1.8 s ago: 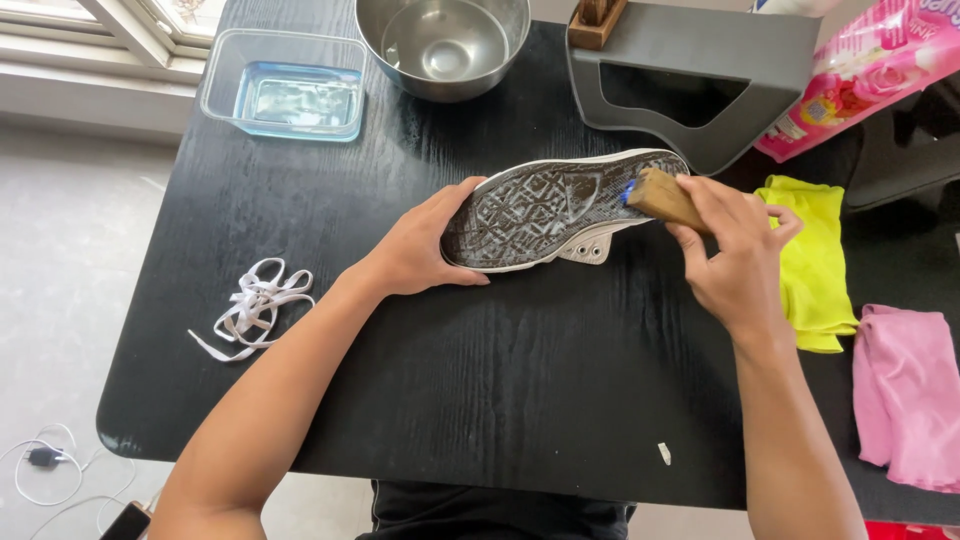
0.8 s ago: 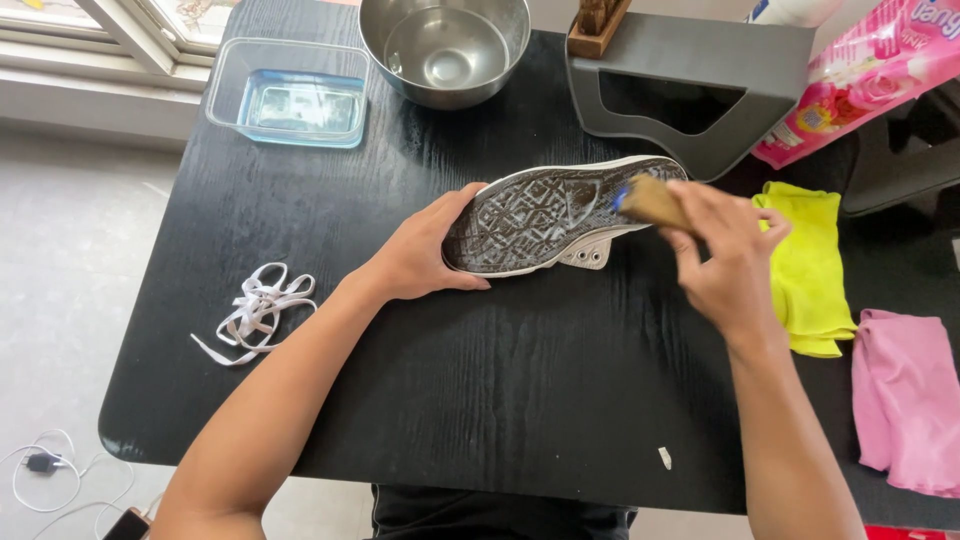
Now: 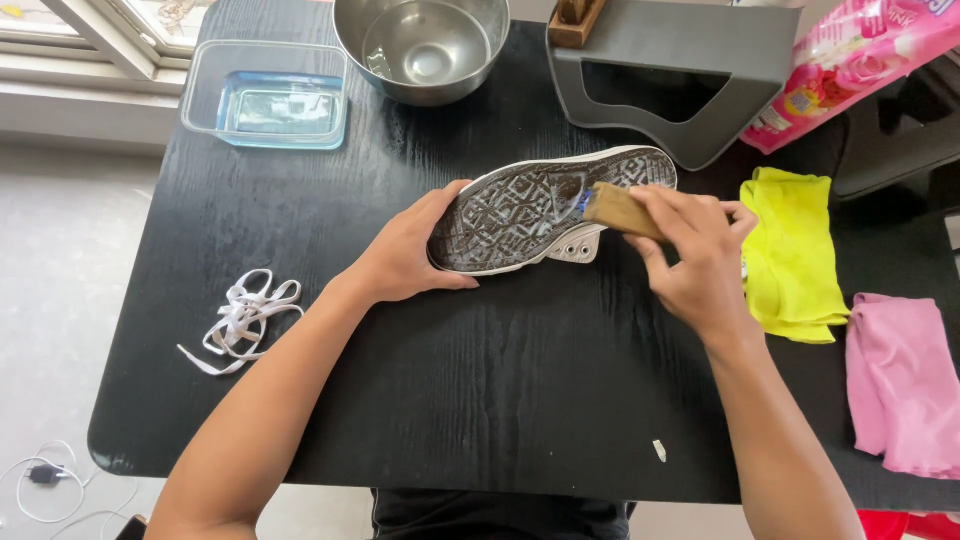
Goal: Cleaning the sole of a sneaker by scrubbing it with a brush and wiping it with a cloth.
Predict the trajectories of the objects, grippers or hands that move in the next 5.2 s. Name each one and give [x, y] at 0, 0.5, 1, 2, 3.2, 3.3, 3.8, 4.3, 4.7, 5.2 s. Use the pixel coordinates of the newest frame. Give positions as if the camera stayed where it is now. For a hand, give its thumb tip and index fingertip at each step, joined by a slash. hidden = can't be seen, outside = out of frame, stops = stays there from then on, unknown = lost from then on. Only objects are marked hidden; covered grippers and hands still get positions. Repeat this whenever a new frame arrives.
white canvas sneaker with dark sole: [549, 207] [549, 208] [549, 205] [554, 208] [554, 223] [551, 220] [539, 218] [553, 224] [548, 232] [556, 213]
wooden brush with blue bristles: [624, 212] [643, 203] [680, 186] [640, 183] [623, 174] [537, 211] [463, 293] [709, 162] [455, 138] [285, 228]
left hand: [478, 287]/[472, 180] [476, 288]/[470, 179] [476, 285]/[468, 183] [482, 287]/[474, 181] [503, 299]/[498, 185] [501, 296]/[492, 185] [488, 290]/[484, 186] [492, 302]/[490, 190] [495, 299]/[494, 193] [491, 297]/[483, 203]
right hand: [624, 237]/[631, 192] [642, 228]/[651, 185] [689, 214]/[695, 168] [642, 209]/[649, 166] [625, 202]/[637, 156] [565, 241]/[550, 192] [484, 302]/[455, 284] [697, 190]/[761, 115] [452, 176]/[458, 88] [313, 239]/[245, 157]

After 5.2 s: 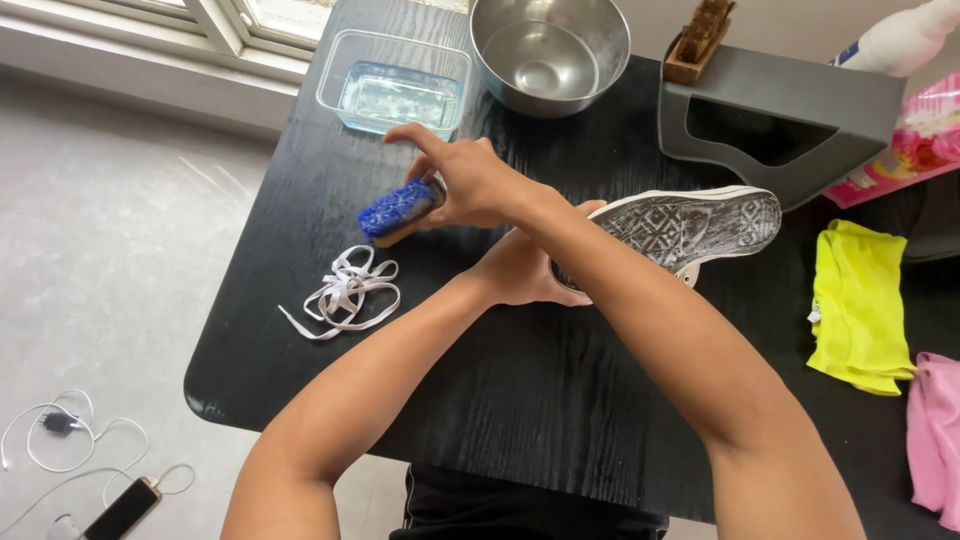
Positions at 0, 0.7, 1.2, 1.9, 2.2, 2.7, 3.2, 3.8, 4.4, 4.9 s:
white canvas sneaker with dark sole: [672, 233] [672, 240] [672, 241] [668, 239] [665, 236] [667, 237] [658, 233] [653, 228] [652, 238] [653, 227]
pink cloth: [936, 432] [954, 443] [937, 373] [827, 234] [792, 214] [812, 282] [753, 233] [654, 270] [755, 195] [621, 246]
left hand: [594, 303]/[596, 214] [594, 306]/[609, 206] [592, 306]/[611, 207] [593, 300]/[613, 203] [594, 304]/[615, 198] [599, 303]/[615, 201] [598, 303]/[609, 197] [589, 304]/[605, 202] [589, 301]/[608, 193] [582, 274]/[596, 199]
right hand: [426, 226]/[387, 141] [951, 407]/outside [935, 364]/[908, 338] [834, 213]/[837, 218] [752, 216]/[763, 218] [853, 270]/[840, 271] [706, 233]/[728, 205] [626, 327]/[591, 305] [720, 202]/[722, 216] [589, 296]/[550, 283]

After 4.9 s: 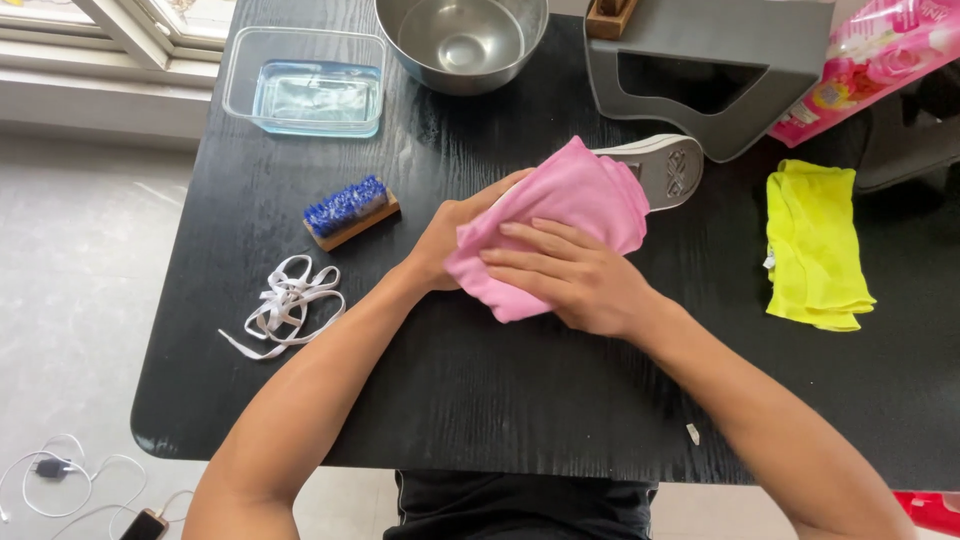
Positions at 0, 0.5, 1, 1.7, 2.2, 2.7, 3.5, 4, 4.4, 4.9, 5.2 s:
white canvas sneaker with dark sole: [591, 195] [587, 198] [582, 200] [591, 197] [599, 186] [587, 195] [597, 185] [572, 196] [565, 201] [575, 195] [571, 202]
pink cloth: [552, 222] [731, 193] [591, 191] [707, 147] [540, 235] [718, 177] [535, 215] [724, 189] [668, 162] [552, 216] [697, 196]
left hand: [526, 254]/[530, 174] [529, 281]/[532, 170] [529, 278]/[525, 198] [537, 283]/[538, 167] [535, 267]/[533, 169] [537, 282]/[535, 164] [513, 270]/[504, 232] [519, 275]/[521, 164] [518, 281]/[518, 167] [510, 270]/[509, 172] [511, 282]/[515, 168]
right hand: [530, 277]/[487, 270] [699, 232]/[706, 220] [573, 236]/[544, 188] [681, 159]/[681, 167] [532, 305]/[490, 276] [683, 206]/[686, 193] [508, 273]/[466, 251] [683, 219]/[690, 203] [632, 189]/[649, 160] [544, 286]/[504, 266] [679, 241]/[679, 187]

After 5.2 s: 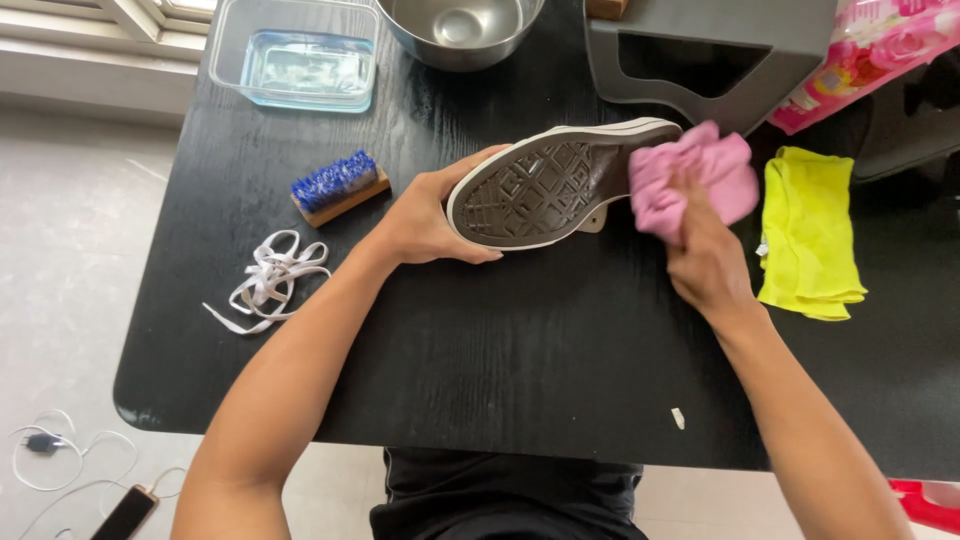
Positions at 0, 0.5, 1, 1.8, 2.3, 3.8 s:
white canvas sneaker with dark sole: [564, 181] [563, 185] [583, 175] [595, 174] [568, 186] [618, 199]
pink cloth: [693, 180] [657, 158] [547, 191] [523, 180] [674, 157] [897, 380]
left hand: [502, 262]/[508, 145] [503, 260]/[511, 148] [498, 262]/[505, 151] [498, 262]/[503, 160] [502, 263]/[511, 148] [484, 236]/[545, 239]
right hand: [674, 227]/[676, 171] [610, 196]/[645, 139] [531, 253]/[494, 220] [499, 244]/[477, 199] [654, 205]/[659, 160] [861, 261]/[889, 217]

